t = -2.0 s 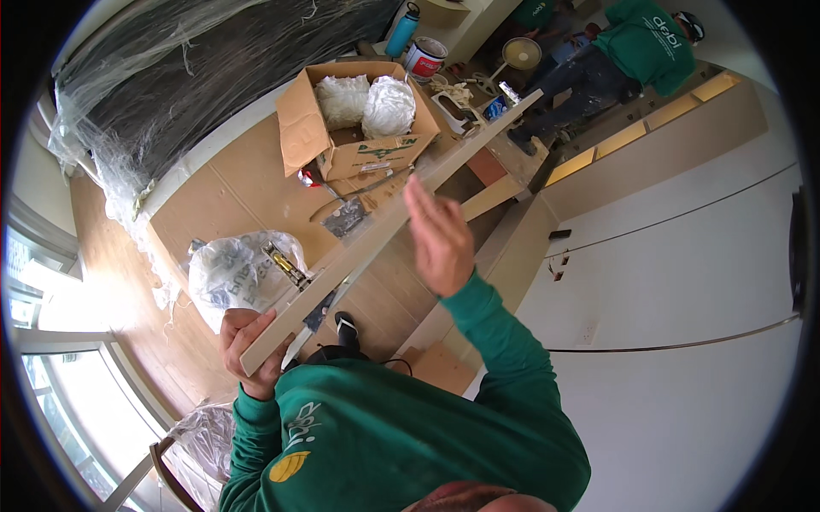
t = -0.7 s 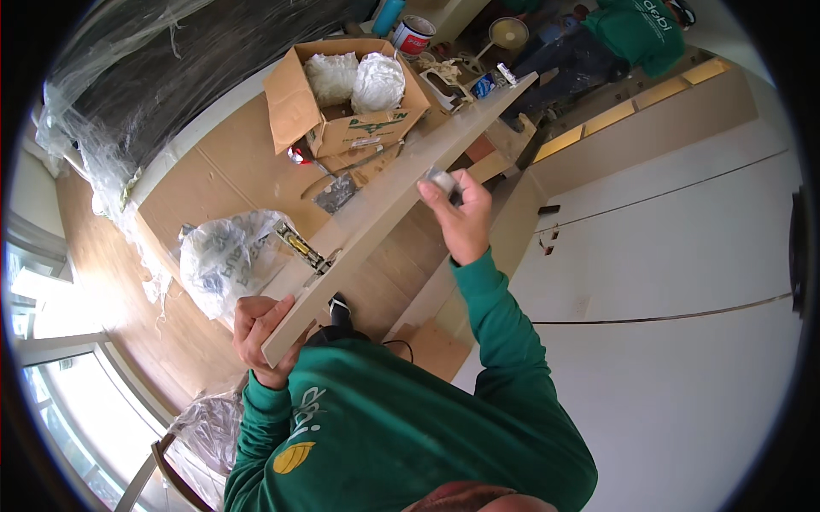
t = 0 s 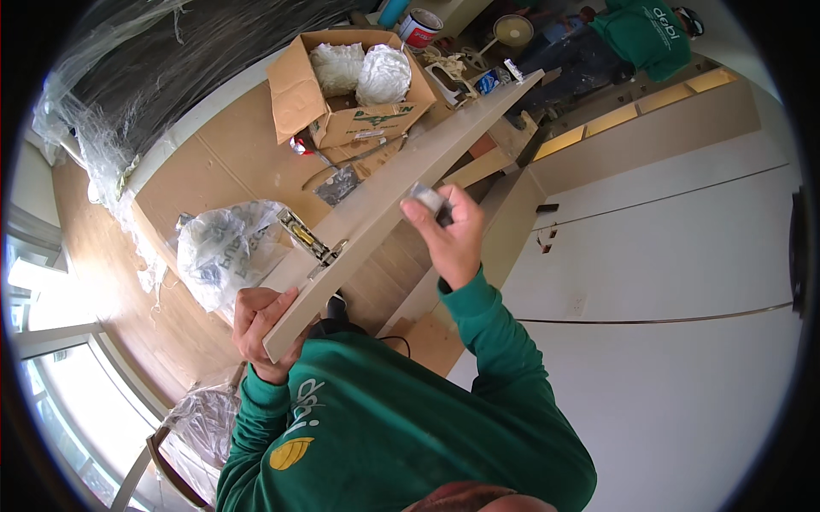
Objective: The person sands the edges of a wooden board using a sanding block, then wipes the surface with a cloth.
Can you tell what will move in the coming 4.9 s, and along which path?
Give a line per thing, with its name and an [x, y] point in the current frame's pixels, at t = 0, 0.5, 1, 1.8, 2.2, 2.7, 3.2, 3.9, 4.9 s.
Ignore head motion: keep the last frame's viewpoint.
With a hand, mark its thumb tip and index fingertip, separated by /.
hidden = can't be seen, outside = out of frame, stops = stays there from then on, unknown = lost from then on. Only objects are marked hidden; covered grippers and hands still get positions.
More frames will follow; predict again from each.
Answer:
beige wooden board with hinges: [391, 202] [393, 189] [390, 189] [395, 183] [387, 185] [388, 184] [372, 194] [376, 202] [366, 197]
small grey sandpaper pad: [429, 200] hidden hidden hidden hidden [456, 140] hidden hidden hidden
left hand: [307, 310]/[289, 287] [299, 308]/[279, 285] [284, 309]/[260, 286] [297, 306]/[275, 283] [299, 303]/[276, 280] [305, 302]/[283, 279] [308, 303]/[288, 272] [327, 300]/[308, 278] [318, 292]/[300, 264]
right hand: [417, 186]/[430, 192] [442, 194]/[424, 161] [430, 185]/[411, 151] [456, 167]/[441, 130] [450, 178]/[431, 145] [467, 173]/[449, 135] [314, 322]/[269, 292] [360, 307]/[318, 269] [341, 303]/[303, 265]

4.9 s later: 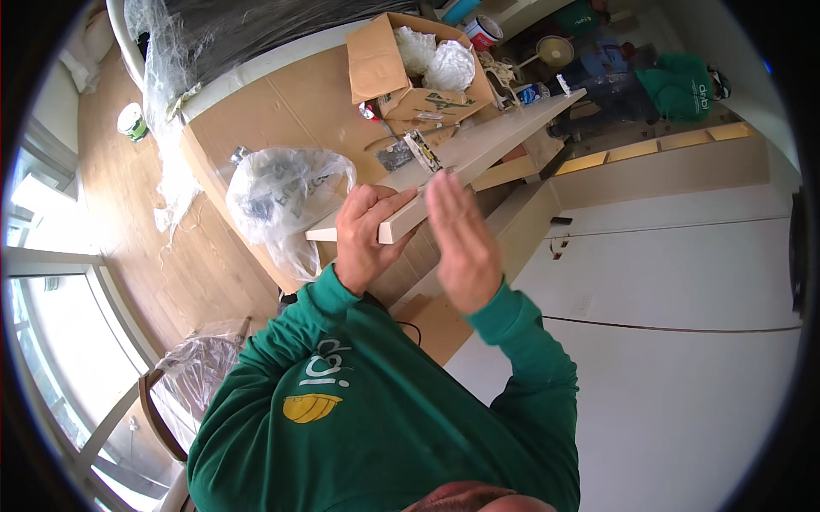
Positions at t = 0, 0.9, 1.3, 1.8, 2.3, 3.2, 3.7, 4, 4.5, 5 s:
small grey sandpaper pad: hidden hidden hidden hidden [471, 176] [447, 231] [456, 210] [439, 217] [476, 165] [371, 214]
left hand: [409, 223]/[410, 190] [409, 216]/[404, 186] [404, 213]/[398, 184] [406, 216]/[399, 187] [409, 223]/[404, 193] [407, 236]/[413, 205] [403, 243]/[411, 207] [402, 240]/[409, 204] [400, 235]/[403, 195] [395, 213]/[389, 186]
right hand: [441, 229]/[427, 186] [478, 192]/[474, 150] [478, 188]/[473, 148] [471, 199]/[470, 158] [470, 215]/[467, 174] [451, 246]/[450, 214] [463, 223]/[461, 191] [451, 235]/[445, 201] [454, 211]/[444, 174] [405, 228]/[391, 182]

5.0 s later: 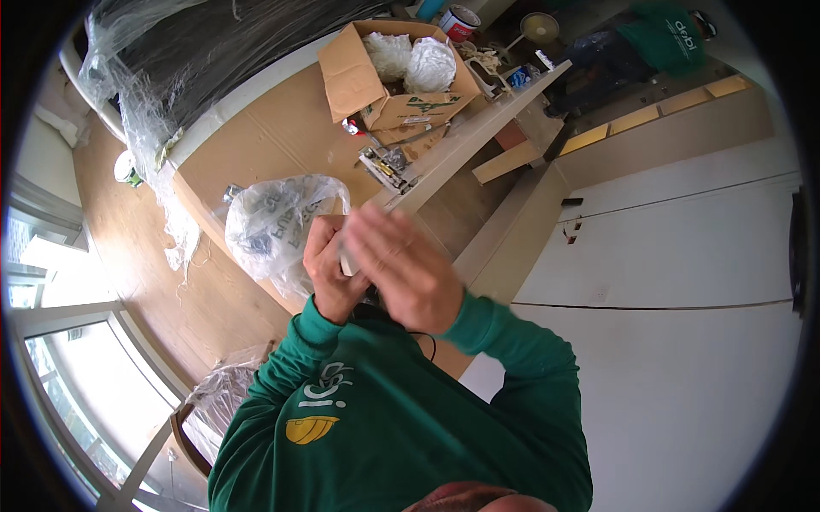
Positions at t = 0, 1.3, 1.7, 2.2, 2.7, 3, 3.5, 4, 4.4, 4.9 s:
beige wooden board with hinges: [448, 156] [445, 138] [448, 133] [500, 110] [487, 114] [492, 109] [486, 110] [491, 116] [487, 113] [479, 111]
left hand: [379, 245]/[367, 219] [336, 238]/[306, 227] [317, 238]/[290, 236] [459, 149]/[444, 88] [433, 150]/[429, 115] [430, 157]/[427, 119] [424, 164]/[413, 131] [434, 173]/[423, 142] [429, 170]/[418, 138] [418, 159]/[411, 128]
right hand: [387, 263]/[362, 221] [423, 170]/[402, 141] [459, 149]/[442, 121] [478, 117]/[463, 91] [514, 95]/[505, 74] [537, 81]/[531, 65] [550, 73]/[543, 57] [562, 72]/[555, 58] [566, 77]/[564, 58] [549, 76]/[549, 58]

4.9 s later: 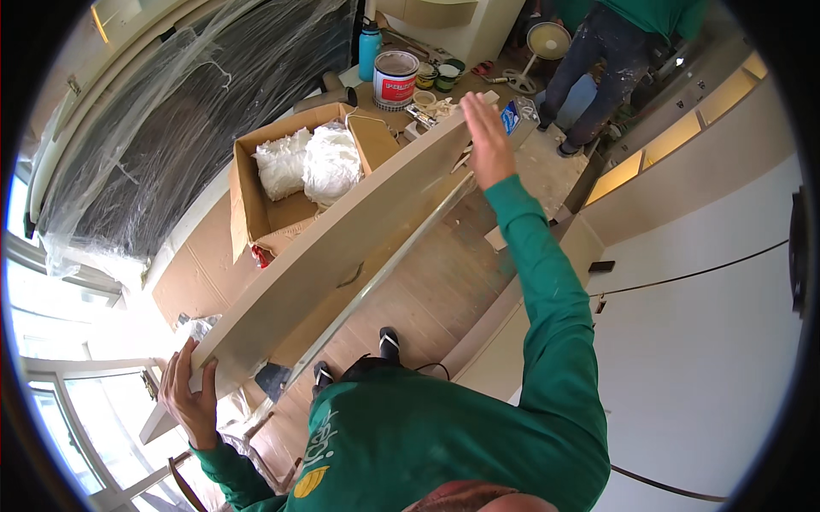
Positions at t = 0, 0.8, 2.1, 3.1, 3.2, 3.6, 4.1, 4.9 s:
beige wooden board with hinges: [333, 250] [315, 259] [292, 272] [285, 282] [285, 283] [296, 280] [326, 254] [312, 274]
small grey sandpaper pad: hidden hidden [385, 177] [366, 201] hidden hidden hidden hidden
right hand: [456, 143]/[442, 113] [377, 201]/[353, 170] [401, 177]/[386, 156] [385, 206]/[370, 183] [396, 194]/[384, 170] [383, 212]/[354, 186] [523, 116]/[513, 85] [428, 142]/[407, 112]

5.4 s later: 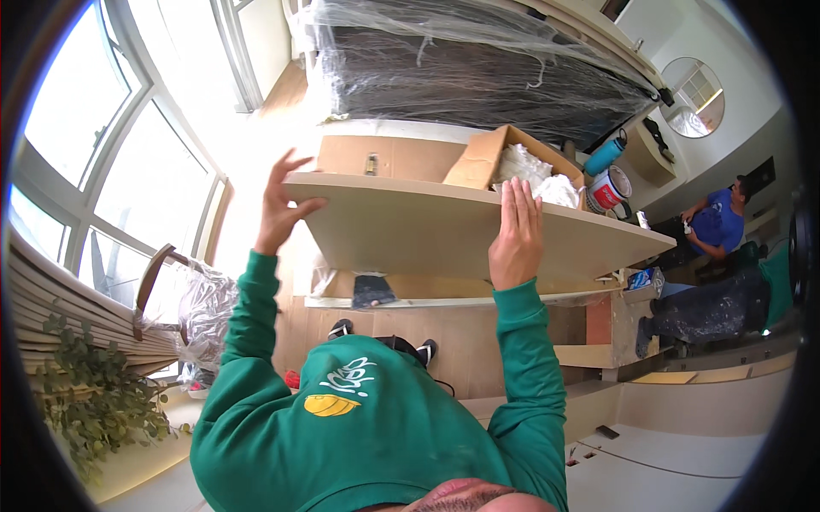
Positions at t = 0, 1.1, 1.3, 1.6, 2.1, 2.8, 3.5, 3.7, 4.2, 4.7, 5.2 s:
beige wooden board with hinges: [442, 233] [509, 248] [505, 236] [533, 247] [527, 252] [522, 247] [447, 241] [448, 236] [445, 231] [443, 238] [469, 233]
left hand: [327, 204]/[306, 158] [351, 192]/[354, 180] [339, 180]/[340, 165] [346, 184]/[353, 172] [379, 184]/[381, 170] [345, 187]/[350, 173] [350, 215]/[357, 202] [353, 220]/[360, 204] [356, 224]/[364, 206] [353, 215]/[356, 208] [345, 200]/[352, 186]
right hand: [509, 215]/[506, 180] [452, 202]/[466, 180] [329, 182]/[341, 155] [473, 179]/[484, 167] [328, 219]/[327, 205] [373, 218]/[376, 207] [383, 214]/[384, 175] [349, 214]/[345, 176] [377, 219]/[380, 180] [330, 209]/[330, 173] [299, 203]/[298, 171]

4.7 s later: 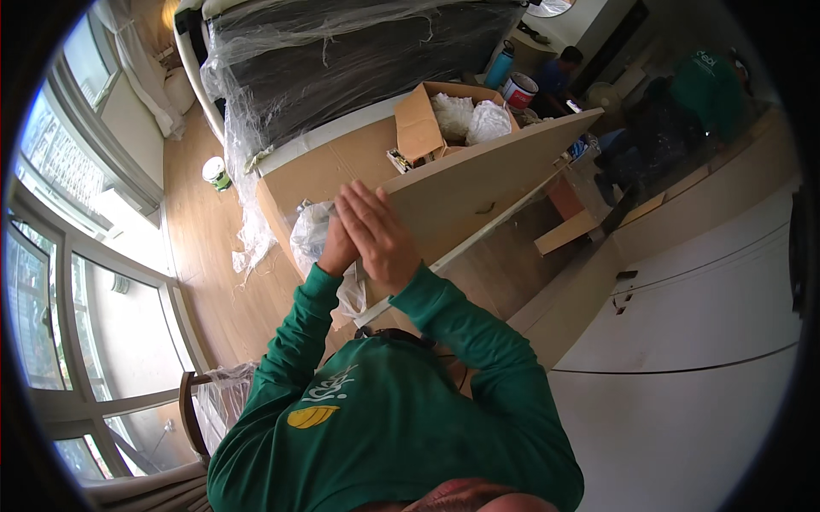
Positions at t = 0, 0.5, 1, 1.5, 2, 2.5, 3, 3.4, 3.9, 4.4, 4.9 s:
beige wooden board with hinges: [471, 189] [473, 178] [484, 176] [505, 169] [503, 156] [517, 153] [554, 145] [542, 154] [552, 150] [534, 156] [503, 163]
left hand: [386, 216]/[381, 209] [358, 210]/[356, 196] [360, 206]/[354, 193] [380, 194]/[364, 167] [419, 190]/[401, 140] [468, 174]/[465, 128] [531, 154]/[536, 113] [574, 144]/[579, 110] [593, 140]/[593, 111] [549, 151]/[553, 122] [424, 194]/[409, 169]
right hand: [375, 219]/[360, 188] [344, 231]/[328, 203] [370, 198]/[362, 165] [421, 171]/[413, 146] [496, 137]/[495, 116] [547, 127]/[546, 108] [568, 137]/[565, 125] [556, 129]/[542, 125] [573, 121]/[553, 117] [573, 122]/[557, 121] [584, 117]/[566, 116]

